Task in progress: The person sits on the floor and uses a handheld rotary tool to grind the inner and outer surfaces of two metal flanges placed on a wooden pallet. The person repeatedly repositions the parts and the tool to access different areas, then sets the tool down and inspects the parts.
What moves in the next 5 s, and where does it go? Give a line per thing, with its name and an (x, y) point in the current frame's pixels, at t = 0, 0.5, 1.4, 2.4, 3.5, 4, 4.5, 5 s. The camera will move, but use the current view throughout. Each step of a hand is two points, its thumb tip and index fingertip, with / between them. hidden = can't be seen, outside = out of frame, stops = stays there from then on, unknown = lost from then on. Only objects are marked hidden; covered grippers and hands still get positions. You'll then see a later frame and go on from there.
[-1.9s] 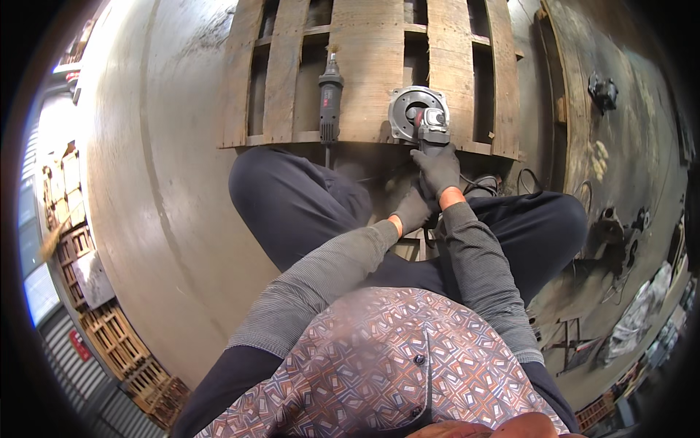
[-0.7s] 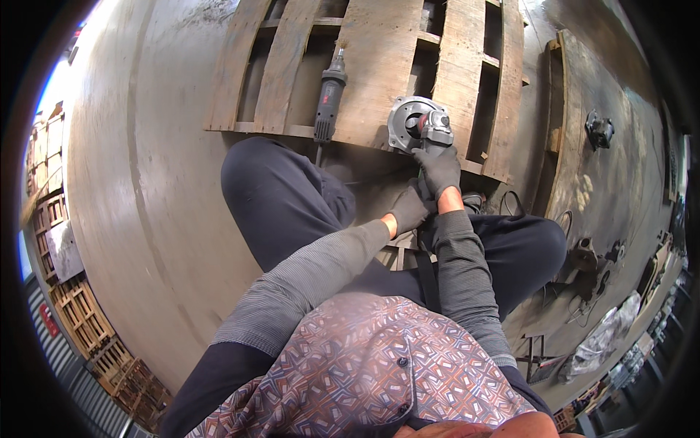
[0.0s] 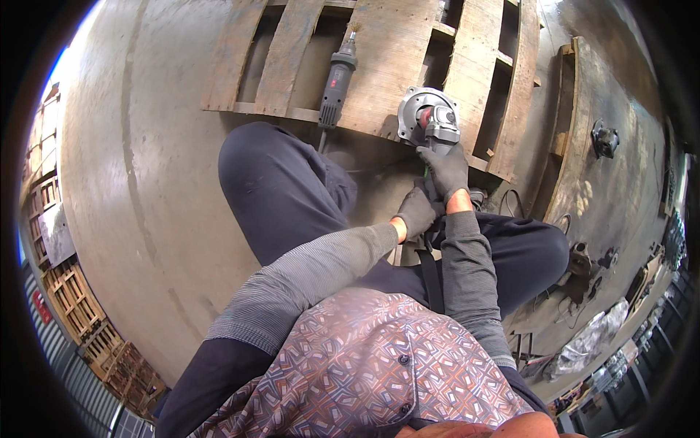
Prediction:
angle grinder with green label and red wheel: (440, 151) (437, 148) (612, 189) (612, 173) (590, 169) (604, 162) (606, 174) (573, 205)
left hand: (446, 206)/(435, 185) (444, 201)/(437, 180) (419, 180)/(403, 161) (410, 153)/(422, 122) (549, 169)/(542, 170) (565, 179)/(559, 154) (558, 194)/(568, 151) (486, 127)/(487, 101)
right hand: (420, 151)/(447, 149) (419, 148)/(446, 143) (617, 164)/(599, 149) (600, 153)/(584, 143) (587, 133)/(575, 133) (578, 130)/(570, 140) (586, 150)/(580, 152) (559, 197)/(559, 212)

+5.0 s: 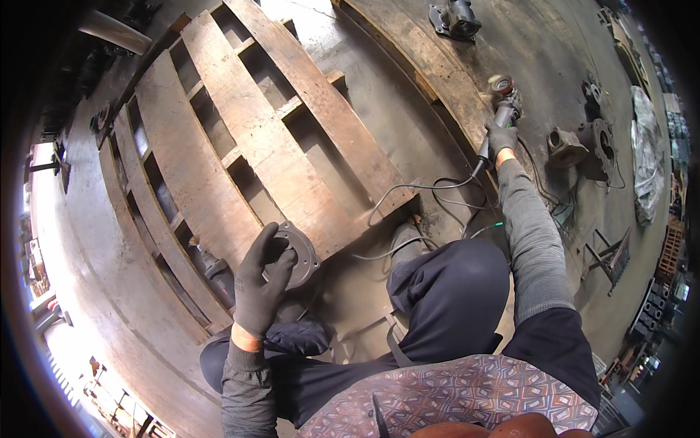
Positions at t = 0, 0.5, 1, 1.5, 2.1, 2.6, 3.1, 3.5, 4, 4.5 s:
metal flange housing with shiny round face: (455, 20) (455, 20) (454, 19) (421, 100) (351, 224) (354, 212) (345, 194) (337, 177) stops
left hand: (291, 259)/(275, 228) (302, 253)/(292, 218) (303, 254)/(288, 222) (311, 256)/(298, 226) (321, 241)/(325, 233) (324, 216)/(319, 209) (315, 179)/(310, 166) (315, 155)/(317, 143) (321, 159)/(320, 148) (321, 162)/(317, 150)
right hand: (486, 123)/(503, 129) (487, 98)/(501, 98) (460, 18)/(458, 1) (462, 115)/(453, 100) (397, 217)/(384, 209) (386, 211)/(381, 201) (388, 205)/(378, 195) (374, 199)/(368, 194) (377, 203)/(373, 197) (380, 181)/(376, 177)

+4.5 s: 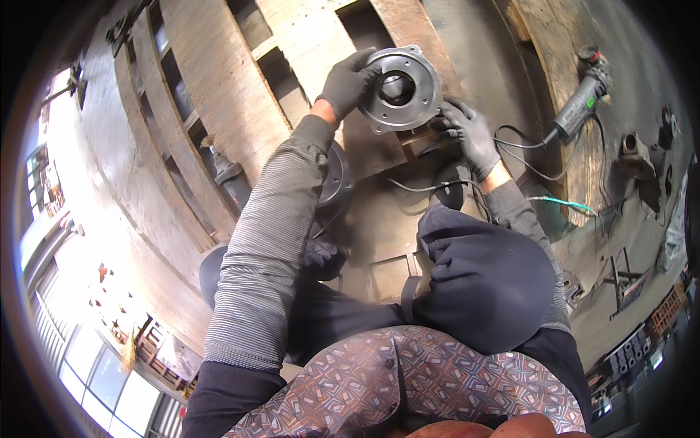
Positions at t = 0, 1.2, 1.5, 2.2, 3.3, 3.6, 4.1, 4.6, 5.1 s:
dark die grinder with brass wire brush: (233, 183) (233, 183) (233, 183) (233, 183) (233, 183) (237, 178) (97, 273) (485, 214) (518, 128)
gray die grinder with silver nose: hidden (521, 241) (531, 247) (507, 240) (529, 240) hidden hidden hidden hidden
left hand: (376, 66)/(373, 53) (376, 80)/(359, 58) (349, 76)/(328, 59) (324, 183)/(326, 137) (239, 193)/(228, 192) (256, 181)/(247, 185) (124, 228)/(131, 200) (455, 222)/(444, 138) (487, 218)/(455, 111)
right hand: (444, 106)/(439, 100) (510, 230)/(506, 237) (519, 249)/(523, 246) (499, 240)/(508, 231) (519, 237)/(525, 235) (579, 268)/(587, 256) (389, 350)/(379, 372) (417, 154)/(423, 88) (522, 100)/(490, 82)

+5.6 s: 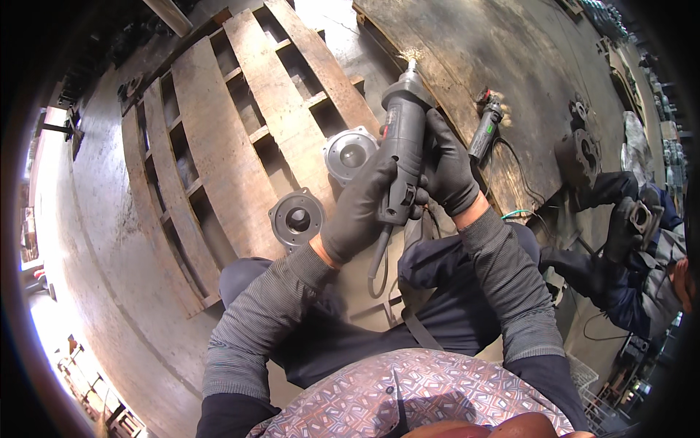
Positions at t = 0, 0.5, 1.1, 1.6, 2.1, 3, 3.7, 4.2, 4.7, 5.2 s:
dark die grinder with brass wire brush: (404, 140) (423, 144) (423, 144) (413, 154) (413, 143) (413, 158) (391, 157) (380, 160) (391, 146) (385, 129)
left hand: (386, 161)/(414, 159) (423, 200)/(395, 146) (411, 183)/(410, 177) (397, 198)/(409, 191) (411, 206)/(415, 192) (387, 198)/(414, 196) (382, 206)/(400, 194) (366, 186)/(391, 190) (362, 186)/(395, 190) (347, 173)/(387, 172)
right hand: (436, 113)/(398, 115) (427, 131)/(410, 117) (436, 122)/(412, 115) (405, 138)/(400, 142) (416, 130)/(403, 133) (416, 136)/(391, 136) (389, 140)/(382, 148) (375, 143)/(369, 150) (393, 126)/(382, 129) (392, 112)/(384, 114)

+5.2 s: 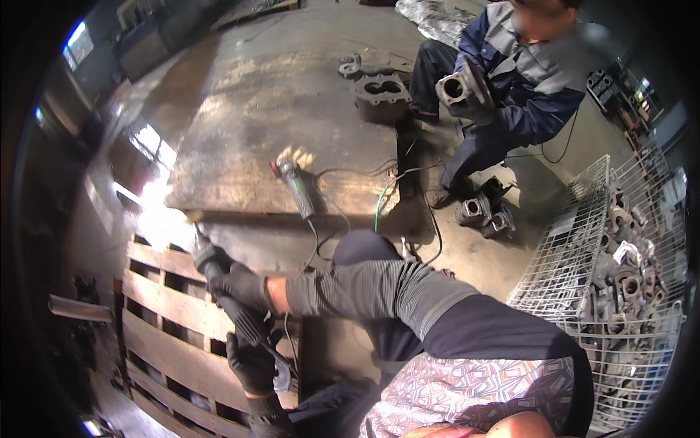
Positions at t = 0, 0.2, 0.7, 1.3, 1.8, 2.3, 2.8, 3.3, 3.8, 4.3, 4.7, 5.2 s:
dark die grinder with brass wire brush: (227, 288) (213, 285) (206, 300) (211, 290) (216, 291) (205, 312) (197, 280) (194, 260) (190, 262) (197, 254) (192, 268) (206, 301)
left hand: (227, 338)/(247, 312) (215, 350)/(235, 317) (254, 361)/(239, 338) (254, 342)/(246, 324) (257, 339)/(254, 324) (222, 369)/(218, 354) (236, 346)/(229, 342) (234, 315)/(228, 312) (229, 321)/(224, 319) (233, 333)/(229, 332) (229, 339)/(225, 334) (240, 344)/(243, 336)
right hand: (210, 285)/(215, 286) (199, 298)/(202, 281) (201, 323)/(201, 295) (197, 306)/(200, 282) (203, 309)/(206, 287) (210, 307)/(211, 281) (199, 292)/(205, 276) (202, 283)/(202, 258) (211, 270)/(202, 264) (223, 257)/(217, 252) (221, 290)/(213, 274) (196, 311)/(214, 296)

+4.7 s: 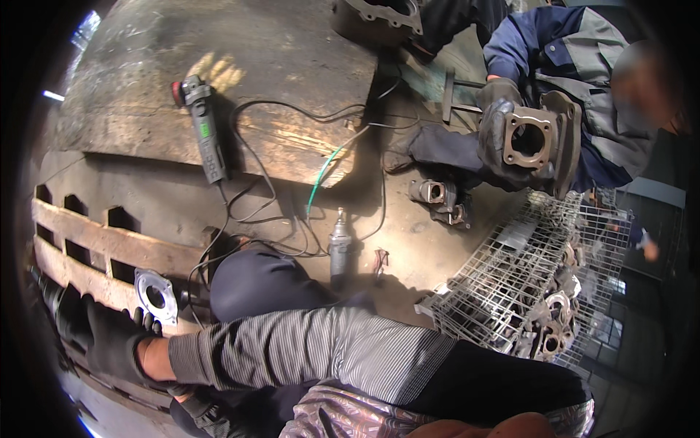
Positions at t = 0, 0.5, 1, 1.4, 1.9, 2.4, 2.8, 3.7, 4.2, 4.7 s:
dark die grinder with brass wire brush: (83, 323) (114, 354) (147, 365) (144, 385) (144, 363) (153, 364) (155, 360) (140, 387) (126, 310) (131, 300)
left hand: (144, 354)/(137, 337) (168, 398)/(165, 382) (209, 404)/(178, 407) (210, 402)/(173, 410) (207, 386)/(172, 392) (208, 390)/(170, 386) (187, 394)/(178, 368) (173, 431)/(160, 387) (214, 379)/(198, 355) (192, 354)/(185, 341)
right hand: (123, 341)/(106, 317) (113, 379)/(116, 335) (123, 367)/(118, 353) (114, 366)/(108, 353) (115, 342)/(112, 332) (128, 351)/(127, 338) (136, 348)/(139, 334) (146, 379)/(115, 354) (138, 326)/(111, 297) (142, 314)/(121, 289)

